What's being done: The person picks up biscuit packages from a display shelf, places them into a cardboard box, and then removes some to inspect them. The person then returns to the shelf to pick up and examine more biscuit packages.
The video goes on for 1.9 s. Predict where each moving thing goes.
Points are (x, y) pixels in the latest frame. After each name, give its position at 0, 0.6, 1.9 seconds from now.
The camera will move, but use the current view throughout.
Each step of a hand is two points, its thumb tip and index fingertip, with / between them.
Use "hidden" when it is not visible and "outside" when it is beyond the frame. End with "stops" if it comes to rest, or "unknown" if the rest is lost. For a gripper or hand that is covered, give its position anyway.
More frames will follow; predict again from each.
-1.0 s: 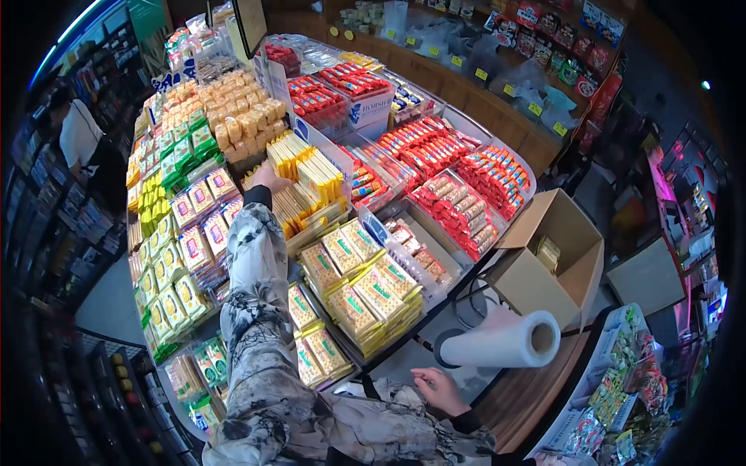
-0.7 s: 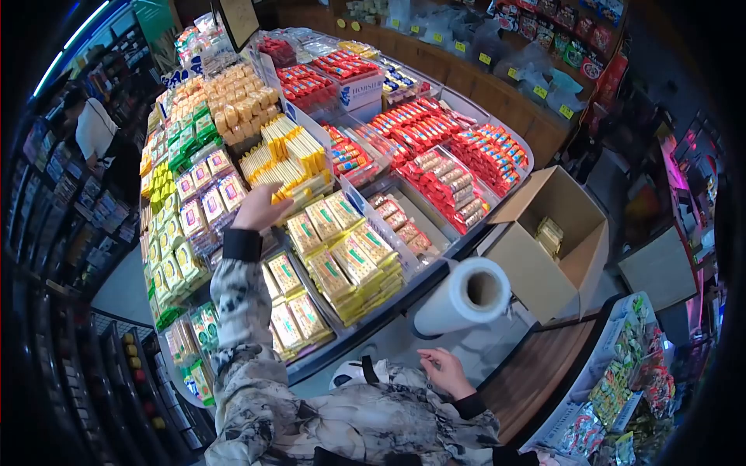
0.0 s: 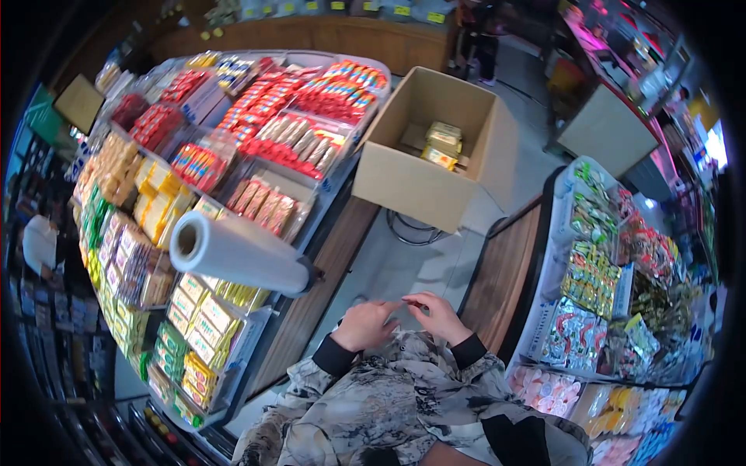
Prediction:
left hand: (396, 321)/(396, 306) (456, 140)/(455, 134) (449, 157)/(450, 145)
right hand: (413, 308)/(407, 299) (476, 197)/(473, 189) (465, 156)/(460, 151)

